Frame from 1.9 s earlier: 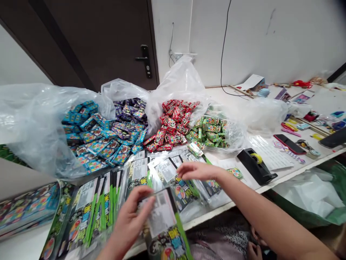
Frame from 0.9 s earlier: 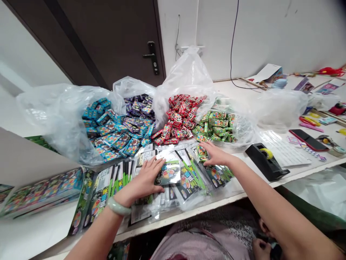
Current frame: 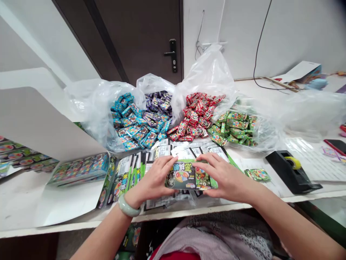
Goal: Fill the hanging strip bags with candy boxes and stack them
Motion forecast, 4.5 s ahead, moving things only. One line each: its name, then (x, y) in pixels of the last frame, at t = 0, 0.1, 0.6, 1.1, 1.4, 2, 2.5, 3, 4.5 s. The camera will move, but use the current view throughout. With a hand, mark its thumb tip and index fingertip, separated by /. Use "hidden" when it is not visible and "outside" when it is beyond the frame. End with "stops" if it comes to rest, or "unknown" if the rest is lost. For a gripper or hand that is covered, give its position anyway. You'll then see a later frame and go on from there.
black and green printed strip bag: (187, 176) (186, 173) (165, 164) (156, 164) (162, 165) (170, 167) (173, 173) (155, 164) (165, 174)
red candy box: hidden hidden (196, 129) (200, 134) (204, 153) (197, 161) (192, 170) hidden hidden
left hand: (177, 188)/(180, 157) (177, 188)/(179, 156) (166, 178)/(163, 152) (157, 175)/(152, 150) (161, 177)/(157, 151) (166, 183)/(164, 154) (169, 191)/(169, 158) (157, 181)/(149, 152) (161, 188)/(162, 160)
right hand: (205, 186)/(192, 164) (202, 186)/(192, 158) (199, 139)/(195, 137) (203, 133)/(203, 133) (207, 154)/(207, 145) (200, 172)/(190, 150) (190, 185)/(180, 153) (174, 132)/(172, 132) (200, 172)/(192, 153)

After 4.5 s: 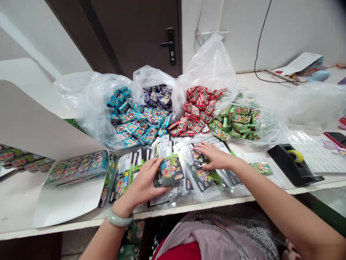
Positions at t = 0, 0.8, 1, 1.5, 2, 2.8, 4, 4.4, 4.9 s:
black and green printed strip bag: (168, 171) (181, 175) (179, 173) (159, 167) (156, 171) (132, 173) (170, 175) (177, 176) (179, 174)
purple candy box: (199, 157) (197, 173) (197, 170) hidden hidden hidden hidden hidden hidden
blue candy box: hidden hidden hidden hidden hidden (160, 138) (195, 171) (195, 171) (189, 164)
left hand: (165, 186)/(164, 157) (173, 190)/(174, 159) (172, 188)/(172, 158) (159, 183)/(152, 154) (156, 187)/(149, 158) (138, 185)/(124, 161) (167, 190)/(164, 158) (174, 193)/(171, 159) (182, 191)/(168, 164)
right hand: (203, 168)/(194, 149) (200, 188)/(189, 163) (194, 185)/(189, 158) (177, 160)/(171, 152) (170, 156)/(168, 147) (165, 139)/(165, 141) (199, 188)/(184, 160) (195, 191)/(182, 156) (192, 176)/(189, 162)

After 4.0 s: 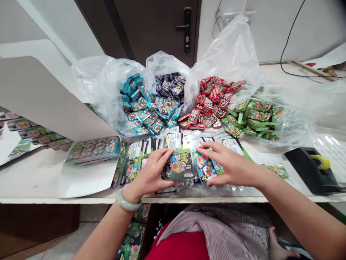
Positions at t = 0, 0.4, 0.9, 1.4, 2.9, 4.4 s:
black and green printed strip bag: (179, 165) (187, 168) (189, 168) (199, 216) (200, 214) (220, 202)
blue candy box: (207, 165) (206, 165) (201, 157) (195, 176) (201, 183) hidden
left hand: (175, 180)/(175, 149) (182, 184)/(182, 150) (190, 182)/(178, 155) (196, 203)/(186, 174) (192, 183)/(193, 180) (193, 173)/(192, 173)
right hand: (209, 182)/(195, 153) (204, 184)/(194, 149) (203, 170)/(200, 155) (205, 185)/(202, 179) (211, 187)/(213, 187) (257, 148)/(255, 148)

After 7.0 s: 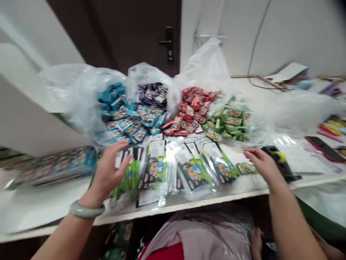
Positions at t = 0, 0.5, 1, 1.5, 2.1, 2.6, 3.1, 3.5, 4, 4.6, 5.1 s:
white sheet of round stickers: (243, 163) (243, 163) (243, 163) (254, 161) (304, 142) (242, 160) (230, 169) (220, 184) (213, 171) (211, 172) (207, 187)
left hand: (131, 156)/(129, 144) (232, 161)/(229, 156) (228, 160)/(225, 159) (227, 162)/(231, 154) (246, 139)/(237, 129) (214, 142)/(206, 140) (204, 153)/(203, 139) (198, 158)/(195, 154) (194, 160)/(189, 162) (193, 163)/(194, 167) (191, 162)/(188, 168)
right hand: (246, 152)/(245, 152) (243, 154)/(239, 151) (245, 161)/(250, 154) (260, 157)/(256, 157) (297, 146)/(294, 147) (252, 150)/(260, 144) (236, 160)/(236, 148) (232, 163)/(230, 164) (226, 163)/(227, 167) (217, 170)/(219, 171) (215, 167)/(222, 177)

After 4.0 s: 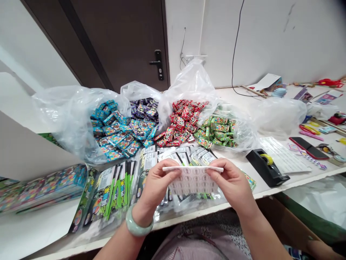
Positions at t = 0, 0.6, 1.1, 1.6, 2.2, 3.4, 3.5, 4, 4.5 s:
white sheet of round stickers: (193, 179) (193, 180) (190, 195) (187, 177) (187, 184) (188, 199) (188, 200) stops
left hand: (180, 171)/(176, 173) (180, 174)/(180, 177) (178, 172)/(176, 179) (178, 175)/(181, 177) (182, 177)/(178, 176) (180, 174)/(176, 182) (179, 173)/(175, 181) (180, 175)/(178, 179) (184, 181)/(181, 182)
right hand: (209, 171)/(211, 174) (202, 179)/(206, 179) (201, 175)/(208, 185) (200, 178)/(199, 165) (195, 178)/(201, 183) (198, 181)/(204, 188) (198, 181)/(204, 188) (197, 183)/(202, 190) (195, 184)/(196, 186)

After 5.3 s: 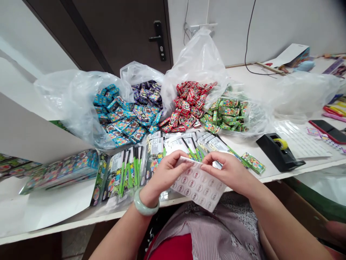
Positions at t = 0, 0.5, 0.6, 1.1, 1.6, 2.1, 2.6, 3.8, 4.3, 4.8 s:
white sheet of round stickers: (199, 184) (199, 172) (204, 167) (210, 159) (210, 162) (215, 158) (243, 144) (247, 152) stops
green candy box: (253, 163) (253, 163) (253, 163) (253, 163) (253, 163) (260, 157) (268, 150) (244, 160) (247, 161) (251, 163)
pile of empty strip bags: hidden hidden hidden hidden hidden hidden hidden (216, 160) (214, 159) (208, 158)
left hand: (192, 164)/(189, 164) (191, 158)/(186, 153) (194, 155)/(188, 152) (200, 148)/(194, 146) (197, 151)/(192, 148) (205, 148)/(199, 144) (229, 139)/(228, 138) (229, 146)/(229, 141) (207, 154)/(213, 149) (184, 167)/(185, 156)
right hand: (203, 166)/(203, 170) (215, 164)/(213, 156) (217, 159)/(219, 156) (224, 149)/(224, 151) (226, 148)/(228, 155) (238, 149)/(237, 142) (265, 154)/(270, 151) (247, 166)/(241, 159) (229, 150)/(225, 146) (207, 148)/(216, 143)

